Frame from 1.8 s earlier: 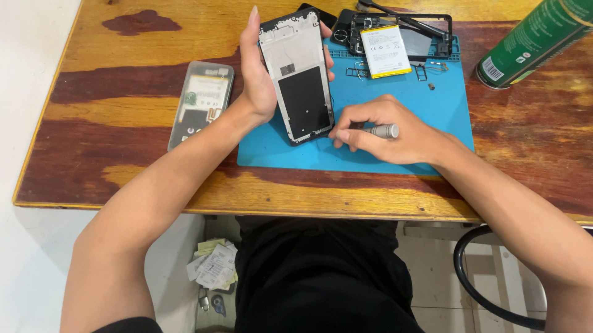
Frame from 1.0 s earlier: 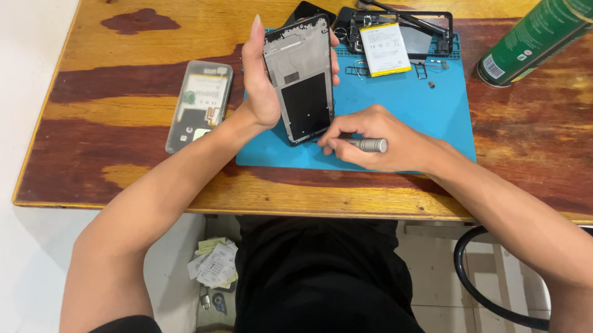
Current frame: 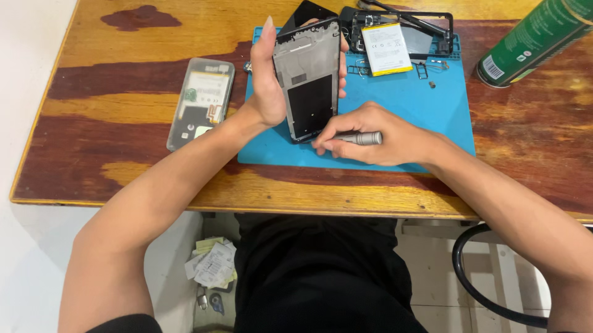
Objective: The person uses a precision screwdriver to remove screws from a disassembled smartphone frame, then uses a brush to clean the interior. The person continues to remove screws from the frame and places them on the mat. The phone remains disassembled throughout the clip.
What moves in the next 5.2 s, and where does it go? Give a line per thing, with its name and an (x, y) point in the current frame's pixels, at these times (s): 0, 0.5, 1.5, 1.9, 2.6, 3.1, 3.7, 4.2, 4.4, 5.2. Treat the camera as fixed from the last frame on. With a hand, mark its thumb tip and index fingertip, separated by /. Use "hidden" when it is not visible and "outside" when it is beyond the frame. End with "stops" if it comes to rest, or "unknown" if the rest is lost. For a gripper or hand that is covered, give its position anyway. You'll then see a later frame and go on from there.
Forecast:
silver precision screwdriver: (348, 139) (357, 136) (350, 140) (352, 137) (349, 139) (356, 134) (362, 134) (376, 127) (369, 132) (348, 142)
left hand: (265, 24)/(340, 52) (263, 16)/(340, 46) (261, 20)/(341, 52) (261, 17)/(344, 51) (262, 15)/(344, 47) (261, 22)/(343, 49) (257, 14)/(339, 46) (258, 23)/(340, 48) stops
right hand: (331, 150)/(318, 149) (335, 148)/(322, 146) (330, 149)/(318, 147) (334, 147)/(322, 145) (330, 148)/(319, 145) (338, 146)/(324, 144) (343, 147)/(329, 142) (359, 143)/(343, 137) (350, 148)/(331, 135) (333, 155)/(317, 145)

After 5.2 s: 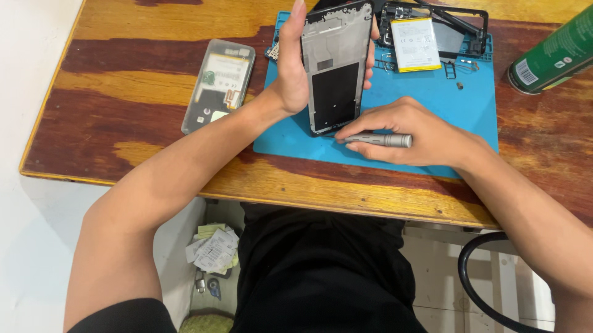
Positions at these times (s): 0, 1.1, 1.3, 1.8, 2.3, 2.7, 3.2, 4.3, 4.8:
smartphone frame with silver and black plate: (335, 68) (335, 68) (335, 69) (334, 67) (332, 66) (334, 65) (330, 57) (336, 51) (338, 54)
silver precision screwdriver: (372, 139) (358, 136) (366, 129) (385, 87) (352, 73) (346, 73) (330, 91) (330, 103) (334, 94)
left hand: (293, 4)/(370, 41) outside/(373, 39) outside/(370, 43) (292, 7)/(364, 33) (292, 2)/(327, 41) (289, 9)/(324, 41) (276, 16)/(364, 21) (267, 15)/(361, 27) (278, 13)/(365, 34)
right hand: (355, 151)/(339, 139) (337, 144)/(320, 130) (341, 132)/(323, 120) (363, 82)/(351, 42) (333, 65)/(325, 23) (327, 63)/(316, 24) (313, 78)/(308, 42) (310, 86)/(305, 52) (315, 80)/(307, 47)

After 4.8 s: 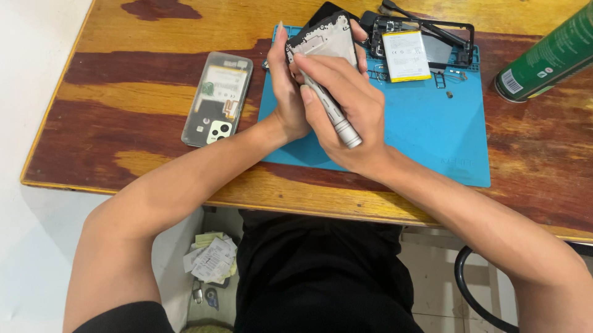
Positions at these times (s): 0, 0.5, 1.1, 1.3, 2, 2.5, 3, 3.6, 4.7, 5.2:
smartphone frame with silver and black plate: (331, 67) (329, 70) (325, 87) (327, 86) (339, 86) stops
silver precision screwdriver: (327, 104) (329, 103) (349, 93) (346, 101) (358, 92) (357, 92) (357, 94) (357, 96) stops
left hand: (274, 29)/(355, 48) (274, 28)/(355, 49) (281, 28)/(299, 69) (282, 30)/(347, 48) (300, 32)/(368, 46) (302, 28)/(354, 47) (300, 34)/(335, 58) (300, 33)/(332, 60) stops
right hand: (309, 91)/(301, 60) (307, 91)/(300, 60) (322, 83)/(306, 66) (321, 95)/(301, 76) (338, 81)/(337, 65) (334, 84)/(334, 65) (336, 84)/(334, 65) (334, 85)/(332, 68) (338, 88)/(332, 78) (335, 87)/(333, 75)

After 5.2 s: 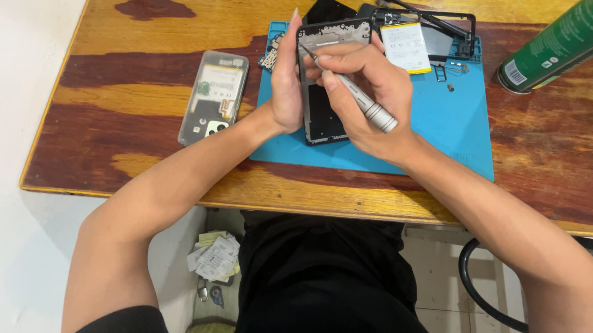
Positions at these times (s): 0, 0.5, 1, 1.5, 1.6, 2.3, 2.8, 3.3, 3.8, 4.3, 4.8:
silver precision screwdriver: (352, 91) (354, 93) (357, 95) (355, 108) (359, 107) (353, 118) (352, 115) (350, 117) (352, 118) (345, 125) (339, 132)
left hand: (290, 19)/(325, 47) (291, 20)/(318, 65) (290, 12)/(334, 41) (288, 11)/(355, 41) (290, 12)/(354, 44) (287, 12)/(355, 35) (285, 11)/(350, 43) (285, 11)/(355, 33) (284, 10)/(354, 36) (284, 9)/(356, 38) (285, 8)/(358, 41)
right hand: (328, 79)/(325, 67) (331, 81)/(329, 73) (333, 81)/(330, 77) (330, 99)/(330, 101) (329, 98)/(333, 99) (315, 112)/(331, 124) (312, 110)/(328, 127) (313, 109)/(328, 126) (313, 111)/(324, 127) (307, 124)/(325, 139) (304, 135)/(331, 139)

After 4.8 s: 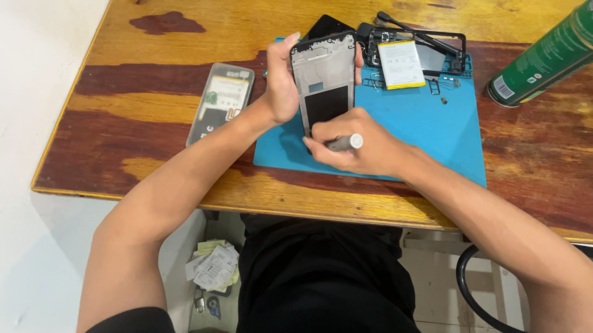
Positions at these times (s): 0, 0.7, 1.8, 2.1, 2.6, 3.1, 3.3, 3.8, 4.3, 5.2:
smartphone frame with silver and black plate: (325, 91) (322, 89) (293, 31) (304, 44) (314, 66) (314, 55) stops
silver precision screwdriver: (338, 143) (390, 118) (450, 46) (449, 33) (420, 69) (422, 118) (427, 117) (410, 117) (409, 112) (423, 103)
black cleaning brush: (417, 33) (417, 33) (417, 33) (420, 38) (407, 74) (380, 121) (377, 123) (364, 116) (363, 110) (379, 106)
left hand: (291, 33)/(355, 61) (283, 25)/(353, 50) (275, 20)/outside (290, 33)/(276, 5) (299, 94)/(287, 45) (300, 84)/(286, 40) stops
right hand: (306, 146)/(331, 150) (352, 108)/(355, 128) (449, 55)/(452, 51) (439, 52)/(444, 43) (416, 86)/(392, 64) (411, 134)/(386, 118) (414, 134)/(384, 119) (396, 130)/(373, 114) (398, 127)/(375, 113) (407, 119)/(402, 119)

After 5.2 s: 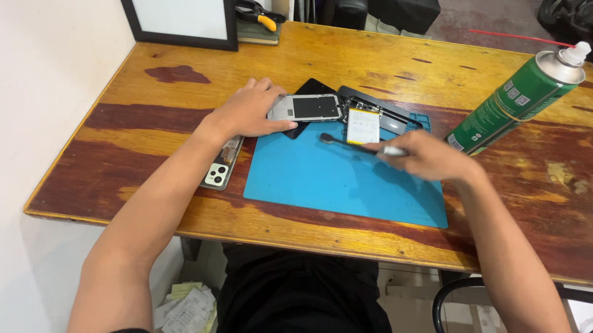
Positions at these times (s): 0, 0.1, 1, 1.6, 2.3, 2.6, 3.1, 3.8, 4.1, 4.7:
silver precision screwdriver: (394, 151) (385, 163) (371, 165) (351, 194) (358, 165) (357, 189) (355, 194) (378, 174) (365, 186) (376, 191)
black cleaning brush: (356, 146) (345, 158) (332, 159) (304, 194) (315, 166) (310, 205) (315, 211) (339, 177) (331, 191) (342, 199)
right hand: (381, 163)/(377, 163) (372, 174)/(381, 182) (355, 175)/(343, 169) (338, 206)/(314, 197) (339, 182)/(321, 174) (341, 204)/(326, 199) (345, 207)/(344, 210) (362, 187)/(366, 197) (354, 198)/(359, 205) (368, 202)/(378, 213)

